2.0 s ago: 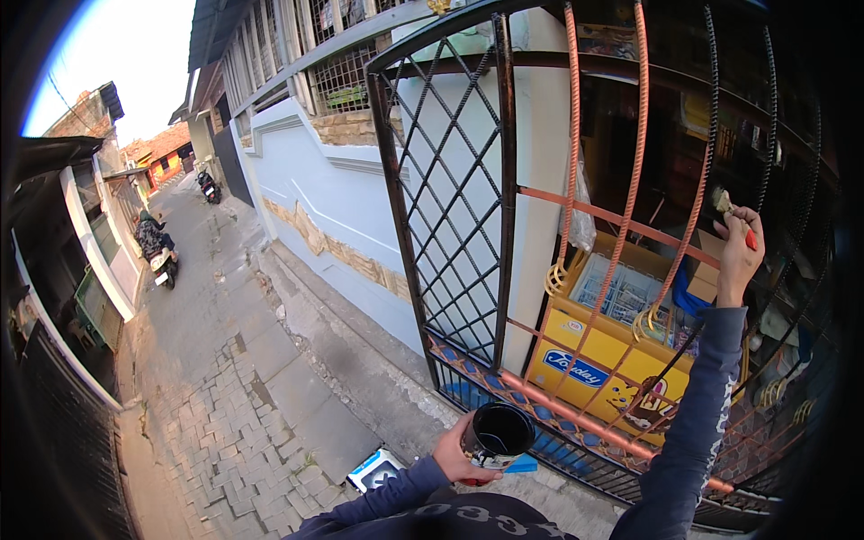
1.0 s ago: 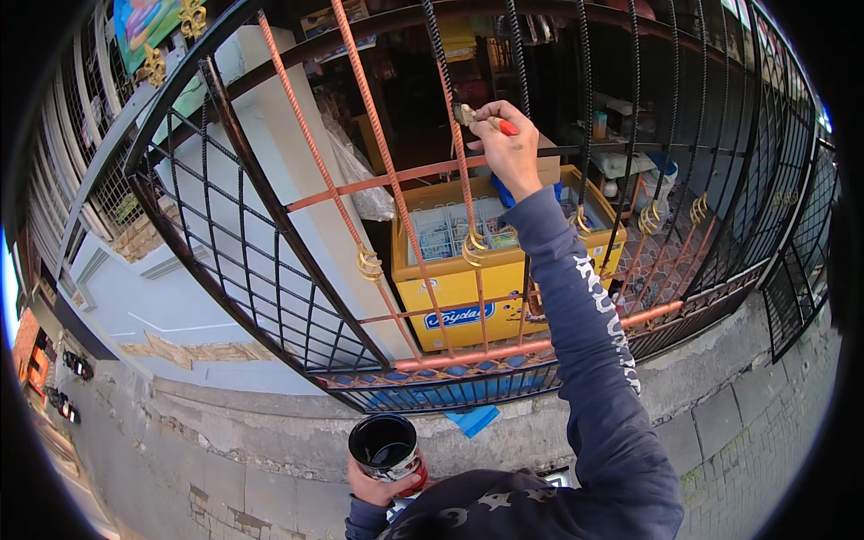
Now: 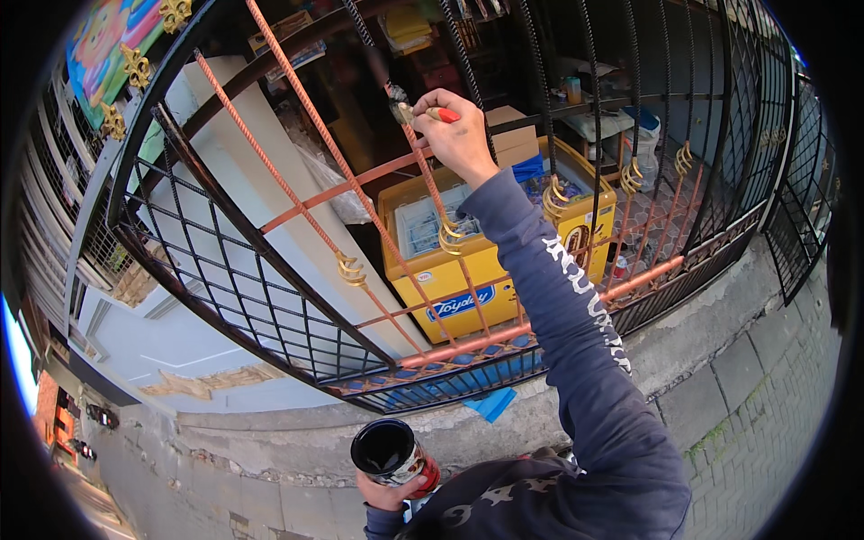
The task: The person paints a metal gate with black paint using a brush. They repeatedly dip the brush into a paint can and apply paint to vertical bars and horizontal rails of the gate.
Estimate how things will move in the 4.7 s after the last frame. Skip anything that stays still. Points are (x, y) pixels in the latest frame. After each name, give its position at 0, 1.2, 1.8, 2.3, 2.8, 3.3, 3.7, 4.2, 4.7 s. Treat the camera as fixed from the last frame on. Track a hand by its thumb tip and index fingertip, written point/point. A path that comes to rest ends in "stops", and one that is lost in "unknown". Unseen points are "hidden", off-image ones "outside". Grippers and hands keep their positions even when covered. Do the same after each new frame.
paintbrush with red-tipped wooden handle: (419, 112) (369, 26) (358, 31) (364, 48) (377, 52) (386, 72) (388, 86) (391, 89) (393, 92)
open can of black paint: (391, 458) (386, 447) (369, 442) (357, 447) (356, 449) (350, 451) stops
left hand: (427, 477)/(380, 442) (418, 462)/(379, 432) (391, 461)/(361, 427) (377, 466)/(349, 431) (377, 468)/(349, 434) (372, 469)/(342, 434) stops
right hand: (425, 107)/(422, 104) (359, 46)/(364, 28) (352, 43)/(355, 25) (362, 55)/(362, 37) (375, 63)/(376, 46) (386, 76)/(389, 60) (387, 90)/(389, 74) stops

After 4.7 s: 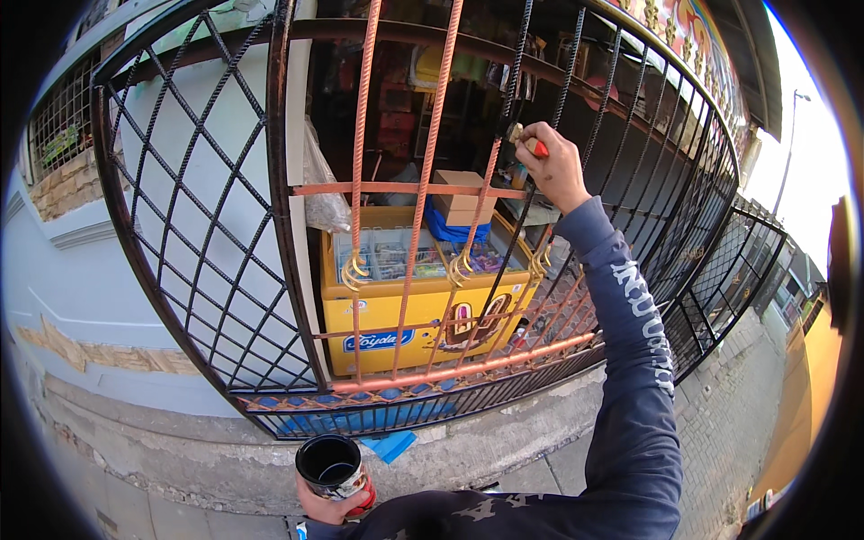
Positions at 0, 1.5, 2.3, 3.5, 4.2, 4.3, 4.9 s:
paintbrush with red-tipped wooden handle: (525, 139) (527, 170) (526, 176) (510, 173) (504, 181) (513, 179) (519, 187)
open can of black paint: (335, 472) (340, 478) (364, 475) (396, 499) (403, 496) (399, 500) (400, 490)
left hand: (370, 493)/(319, 453) (377, 501)/(326, 459) (402, 498)/(350, 458) (438, 509)/(372, 484) (445, 506)/(380, 485) (442, 508)/(377, 489) (440, 497)/(378, 479)
right hand: (523, 140)/(531, 130) (512, 173)/(517, 167) (515, 176)/(518, 173) (512, 172)/(516, 169) (497, 185)/(503, 178) (505, 184)/(513, 178) (509, 192)/(518, 187)

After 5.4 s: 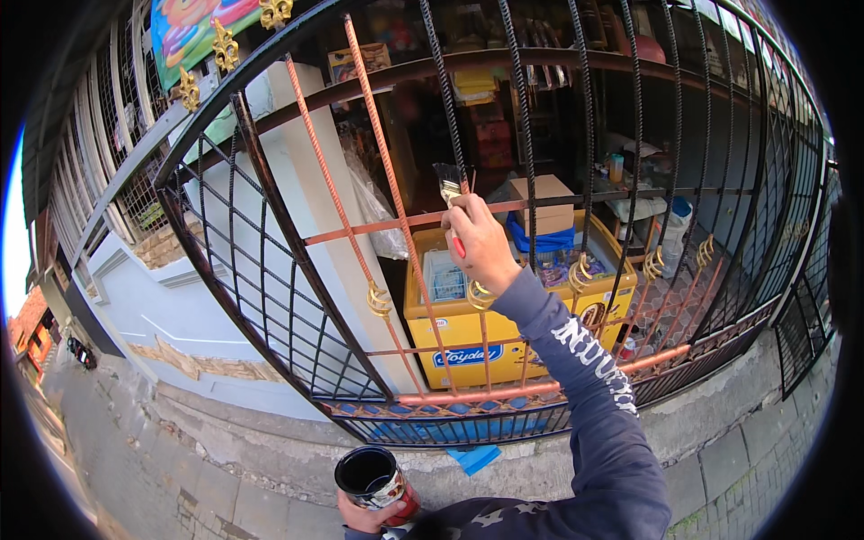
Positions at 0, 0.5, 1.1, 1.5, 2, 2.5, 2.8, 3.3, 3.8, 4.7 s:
paintbrush with red-tipped wooden handle: (452, 208) (442, 198) (448, 192) (432, 199) (459, 205) (501, 200) (499, 234) (397, 429) (303, 454) (297, 430)
open can of black paint: (374, 482) (378, 480) (378, 481) (373, 486) (374, 485) (388, 481) (383, 471) (365, 450) (306, 465) (302, 448)
left hand: (406, 503)/(366, 467) (412, 502)/(370, 465) (408, 502)/(368, 468) (400, 504)/(365, 472) (407, 508)/(365, 471) (419, 504)/(380, 464) (419, 494)/(370, 453) (384, 463)/(319, 429) (326, 468)/(265, 443) (318, 464)/(269, 430)
right hand: (452, 231)/(449, 223) (431, 235)/(433, 227) (427, 223)/(431, 213) (426, 215)/(429, 200) (447, 210)/(450, 196) (492, 205)/(495, 200) (501, 237)/(507, 233) (408, 434)/(408, 419) (309, 463)/(302, 448) (301, 440)/(296, 426)

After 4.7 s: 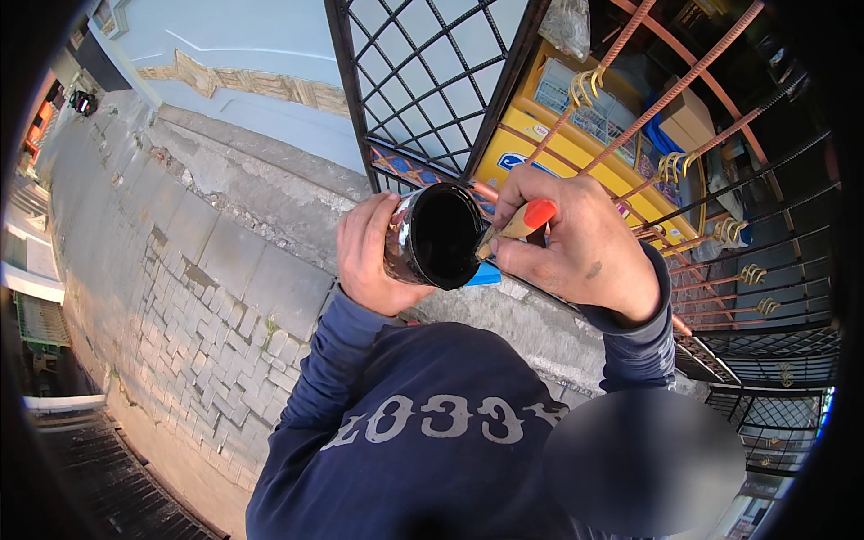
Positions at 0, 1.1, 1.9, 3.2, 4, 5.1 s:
paintbrush with red-tipped wooden handle: (510, 231) (496, 216) (492, 244) (536, 258) (620, 322) (771, 165)
open can of black paint: (435, 238) (434, 236) (428, 238) (442, 230) (485, 228) (496, 314)
left hand: (438, 266)/(394, 194) (430, 267)/(395, 198) (427, 270)/(389, 198) (436, 262)/(412, 186) (505, 265)/(491, 190) (513, 368)/(485, 282)
right hand: (508, 250)/(515, 224) (493, 213)/(518, 201) (494, 262)/(492, 246) (548, 267)/(538, 263) (631, 342)/(632, 332) (769, 167)/(772, 161)

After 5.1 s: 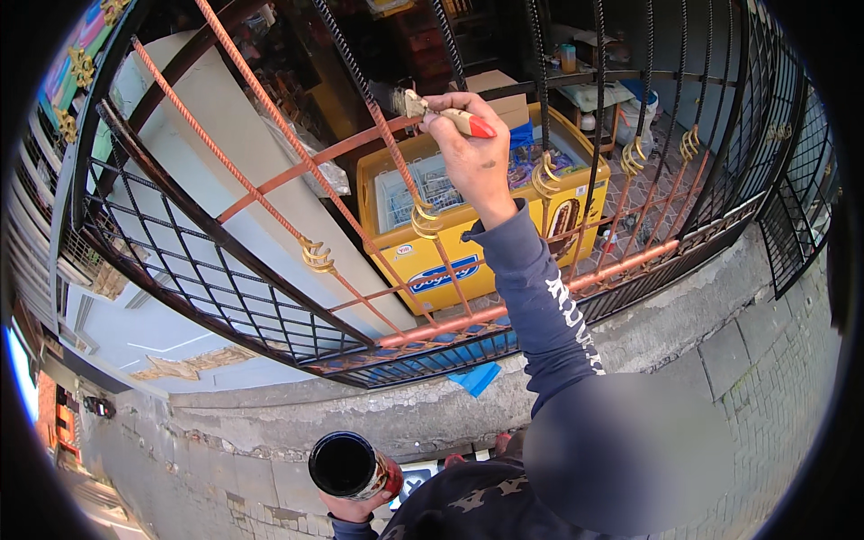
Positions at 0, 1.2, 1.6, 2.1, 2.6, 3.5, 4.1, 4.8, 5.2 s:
paintbrush with red-tipped wooden handle: (432, 112) (438, 117) (432, 144) (438, 151) (431, 170) (438, 177) (443, 187) (450, 201) (465, 189)
open can of black paint: (351, 467) (355, 461) (358, 462) (357, 464) (360, 461) (363, 459) stops
left hand: (393, 494)/(334, 451) (395, 488)/(344, 445) (397, 491)/(345, 446) (394, 492)/(344, 447) (396, 488)/(345, 444) (400, 487)/(352, 446) stops
right hand: (429, 119)/(429, 106) (436, 125)/(434, 118) (427, 145)/(428, 137) (431, 154)/(433, 144) (421, 177)/(425, 166) (432, 185)/(432, 177) (440, 189)/(440, 182) (448, 204)/(448, 200) (465, 197)/(465, 191)

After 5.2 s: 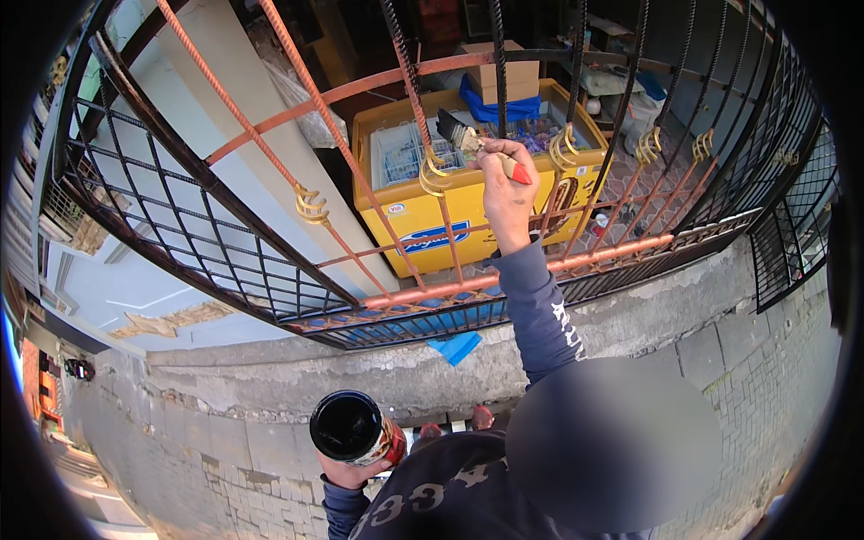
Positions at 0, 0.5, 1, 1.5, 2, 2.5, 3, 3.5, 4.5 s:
paintbrush with red-tipped wooden handle: (485, 147) (476, 156) (465, 148) (435, 112) (405, 90) (421, 69) (381, 97) (403, 86) (413, 76)
open can of black paint: (354, 429) (352, 431) (353, 431) (359, 430) (353, 434) (340, 436) (318, 427) (312, 414) (309, 411)
left hand: (393, 462)/(343, 412) (392, 464)/(340, 414) (394, 464)/(342, 412) (398, 461)/(346, 413) (393, 463)/(343, 418) (377, 465)/(333, 420) (354, 459)/(315, 409) (341, 449)/(307, 396) (337, 448)/(304, 392)
right hand: (484, 156)/(485, 149) (467, 164)/(469, 158) (463, 155)/(463, 147) (433, 126)/(434, 113) (396, 105)/(397, 92) (410, 84)/(411, 71) (383, 104)/(382, 93) (405, 90)/(404, 82) (408, 81)/(411, 68)

